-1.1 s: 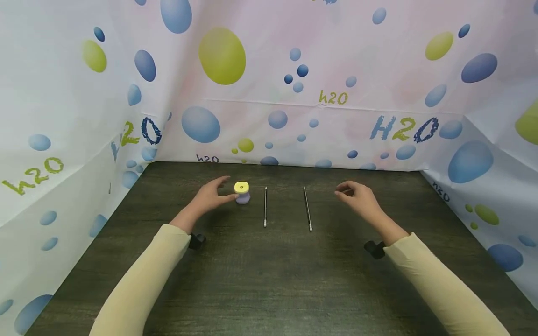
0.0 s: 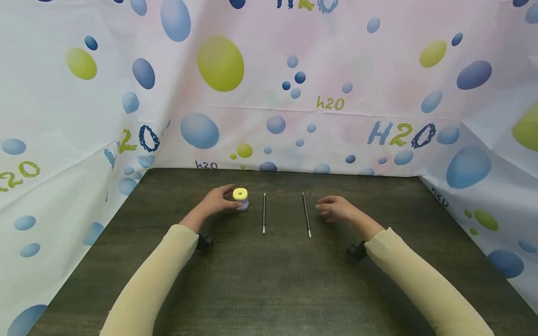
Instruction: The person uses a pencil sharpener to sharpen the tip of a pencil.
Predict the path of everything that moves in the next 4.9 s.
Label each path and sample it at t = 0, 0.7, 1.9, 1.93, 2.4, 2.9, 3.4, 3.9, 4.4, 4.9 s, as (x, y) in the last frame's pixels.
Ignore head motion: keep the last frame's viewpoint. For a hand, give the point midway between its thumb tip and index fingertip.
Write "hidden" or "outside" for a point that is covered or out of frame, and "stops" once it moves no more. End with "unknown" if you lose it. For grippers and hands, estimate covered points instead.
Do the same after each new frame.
purple pencil sharpener with yellow lid: (241, 200) (241, 200) (242, 200) (242, 200) (242, 199) (242, 199) (243, 200) (242, 198) (238, 195) (236, 190)
dark pencil with white eraser: (306, 215) (306, 215) (306, 215) (306, 215) (306, 215) (308, 214) (308, 213) (308, 213) (308, 209) (310, 201)
right hand: (317, 205) (314, 207) (308, 208) (308, 208) (304, 211) (306, 211) (308, 208) (308, 208) (308, 203) (309, 194)

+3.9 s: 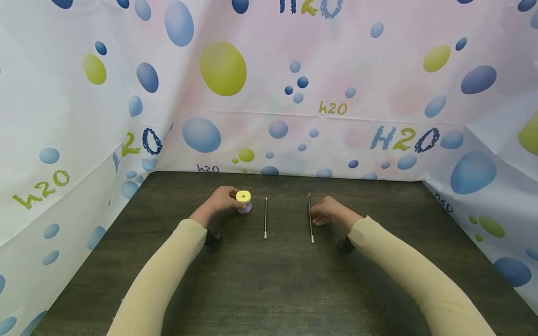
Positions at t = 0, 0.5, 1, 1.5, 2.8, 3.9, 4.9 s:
purple pencil sharpener with yellow lid: (244, 202) (240, 199) (238, 194) (238, 192) (248, 197) (262, 200) (272, 202)
dark pencil with white eraser: (310, 217) (310, 214) (313, 205) (317, 200) (324, 208) (318, 213) (312, 211)
left hand: (243, 201) (238, 197) (237, 192) (238, 190) (247, 195) (262, 199) (274, 204)
right hand: (310, 212) (310, 207) (312, 198) (316, 192) (321, 203) (314, 209) (307, 212)

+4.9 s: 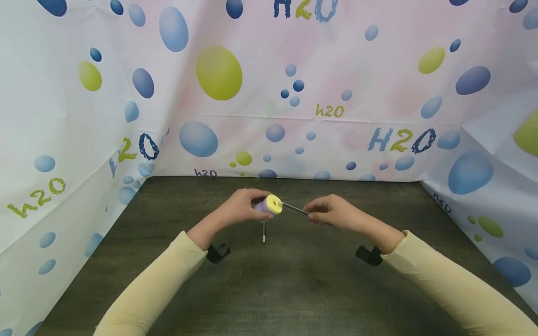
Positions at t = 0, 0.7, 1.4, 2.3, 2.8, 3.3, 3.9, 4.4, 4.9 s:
purple pencil sharpener with yellow lid: (269, 205) (270, 210) (270, 211) (277, 209) (272, 208) (275, 211) (280, 213) (274, 208) (279, 211)
dark pencil with white eraser: (309, 214) (310, 215) (309, 212) (313, 210) (310, 208) (314, 211) (317, 217) (312, 203) (315, 215)
left hand: (272, 208) (274, 210) (276, 213) (282, 210) (276, 207) (281, 210) (285, 213) (278, 205) (284, 213)
right hand: (305, 215) (305, 215) (305, 213) (303, 212) (309, 207) (312, 210) (314, 221) (307, 205) (314, 221)

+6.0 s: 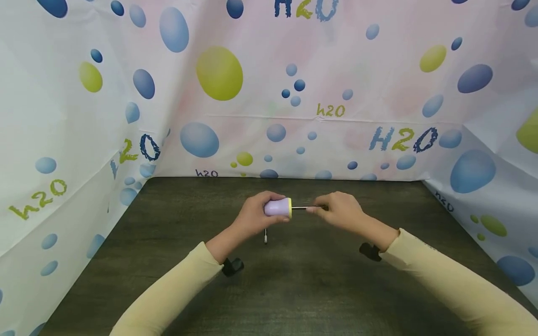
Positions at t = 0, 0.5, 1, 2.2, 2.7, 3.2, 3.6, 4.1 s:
right hand: (311, 216) (308, 212) (313, 211) (315, 205) (317, 219) (312, 210) (324, 208) (324, 222)

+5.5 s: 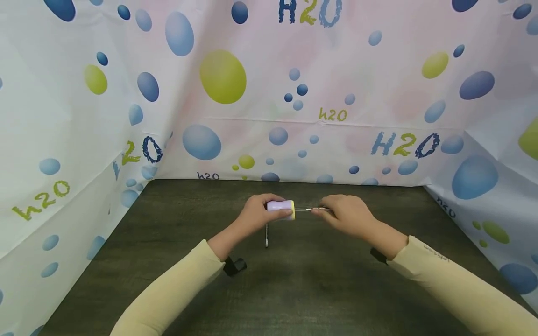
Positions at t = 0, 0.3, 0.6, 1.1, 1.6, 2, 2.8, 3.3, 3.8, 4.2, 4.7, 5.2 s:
purple pencil sharpener with yellow lid: (282, 209) (279, 211) (280, 219) (279, 218) (275, 213) (279, 219) (281, 214) (281, 214) (283, 213) (286, 214) (288, 219) (287, 214)
dark pencil with white eraser: (319, 209) (317, 206) (319, 213) (317, 221) (315, 207) (319, 214) (319, 216) (321, 208) (322, 210) (323, 215) stops
left hand: (286, 208) (284, 208) (285, 215) (286, 220) (280, 209) (285, 216) (288, 218) (286, 210) (292, 214) stops
right hand: (314, 211) (319, 207) (320, 215) (320, 224) (313, 211) (316, 214) (314, 222) (323, 209) (326, 215) (323, 223) (326, 211) (326, 220)

